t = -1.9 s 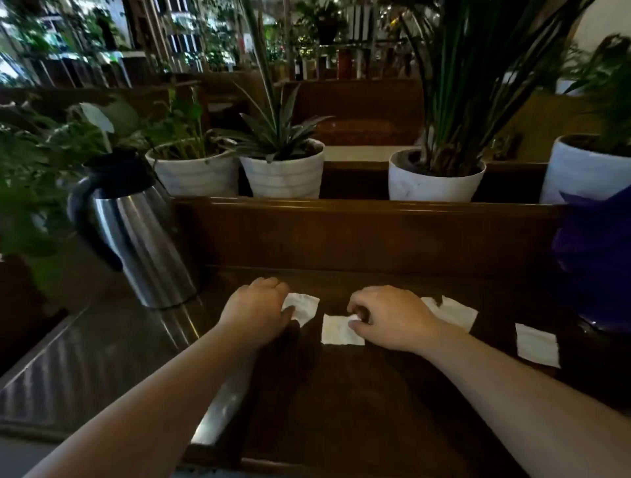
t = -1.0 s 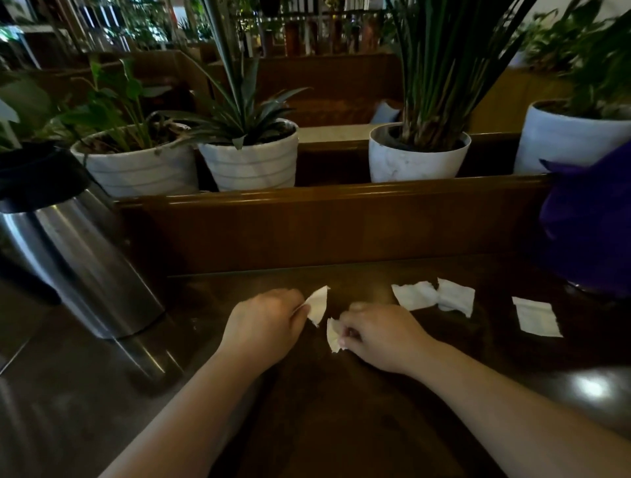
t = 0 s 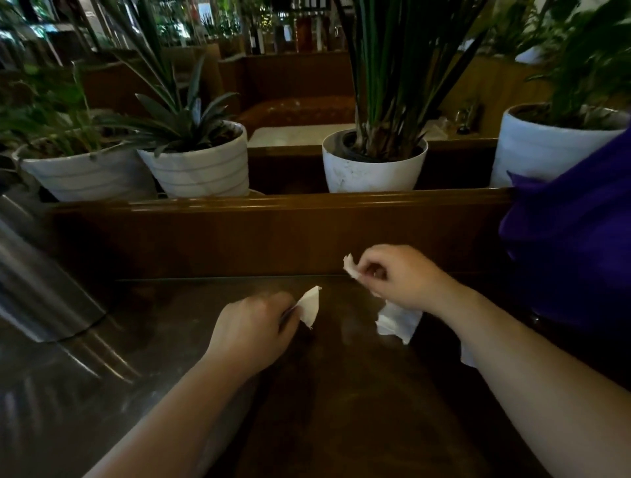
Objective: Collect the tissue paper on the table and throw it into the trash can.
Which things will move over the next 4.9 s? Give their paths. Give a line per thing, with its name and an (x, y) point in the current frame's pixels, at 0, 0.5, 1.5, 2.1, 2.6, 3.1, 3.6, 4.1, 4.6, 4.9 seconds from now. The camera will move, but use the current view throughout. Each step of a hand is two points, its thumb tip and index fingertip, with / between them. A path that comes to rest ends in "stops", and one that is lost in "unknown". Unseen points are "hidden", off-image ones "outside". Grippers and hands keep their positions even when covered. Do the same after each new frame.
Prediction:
white tissue piece: (309, 306) (415, 292) (433, 330) (446, 369) outside outside outside outside outside outside
white tissue piece: (352, 267) (481, 269) (478, 333) (522, 407) outside outside outside outside outside outside
white tissue piece: (467, 355) (467, 355) (488, 354) (522, 407) outside outside outside outside outside outside
left hand: (303, 307)/(300, 309) (413, 288)/(403, 292) (430, 332)/(421, 317) (445, 376)/(434, 362) outside outside outside outside outside outside
right hand: (356, 277)/(354, 276) (488, 283)/(481, 279) (485, 370)/(474, 342) (521, 415)/(526, 417) outside outside outside outside outside outside

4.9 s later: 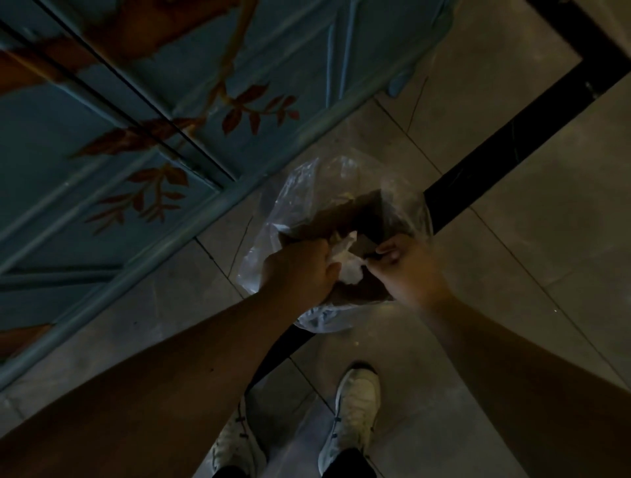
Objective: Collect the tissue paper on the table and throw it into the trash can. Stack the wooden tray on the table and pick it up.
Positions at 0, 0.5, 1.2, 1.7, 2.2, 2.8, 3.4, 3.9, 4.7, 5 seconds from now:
left hand: (343, 260)/(328, 260) (380, 241)/(363, 195) unknown
right hand: (365, 259)/(377, 257) (432, 267)/(452, 190) unknown

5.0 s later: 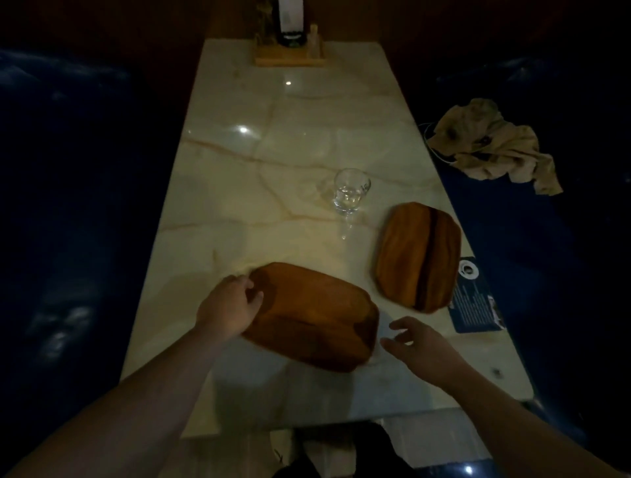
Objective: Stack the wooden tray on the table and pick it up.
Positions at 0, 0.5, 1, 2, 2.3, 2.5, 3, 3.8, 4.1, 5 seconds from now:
plain wooden tray: (310, 316) (313, 316) (360, 302) (421, 257) (417, 256) (417, 257) (393, 266) (393, 265) (385, 270) hidden
left hand: (263, 292)/(253, 287) (265, 284)/(252, 285) (305, 277)/(294, 284) (404, 298)/(400, 310) (403, 297)/(403, 313) (396, 293)/(402, 304) (340, 264)/(331, 273) (357, 271)/(334, 271) (342, 282)/(321, 269) unknown
right hand: (378, 340)/(388, 325) (371, 333)/(377, 323) (421, 316)/(423, 295) (436, 207)/(430, 203) (429, 210)/(427, 204) (430, 210)/(430, 209) (444, 253)/(443, 250) (442, 242)/(434, 238) (431, 245)/(420, 231) outside

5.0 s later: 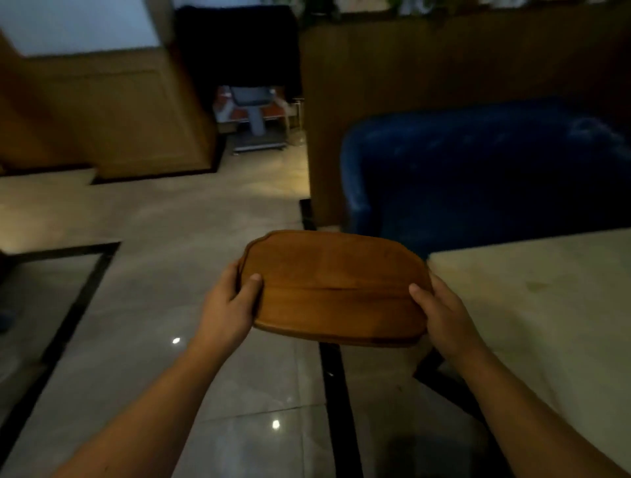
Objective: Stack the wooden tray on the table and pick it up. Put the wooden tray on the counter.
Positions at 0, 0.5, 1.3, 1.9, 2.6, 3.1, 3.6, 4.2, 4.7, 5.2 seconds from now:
plain wooden tray: (335, 287) (36, 285) outside outside outside outside outside outside outside outside
dark-striped wooden tray: hidden (23, 298) outside outside outside outside outside outside outside hidden
left hand: (259, 270)/(255, 256) outside outside unknown
right hand: (408, 280)/(404, 262) (135, 228)/(116, 232) outside outside outside outside outside outside outside outside

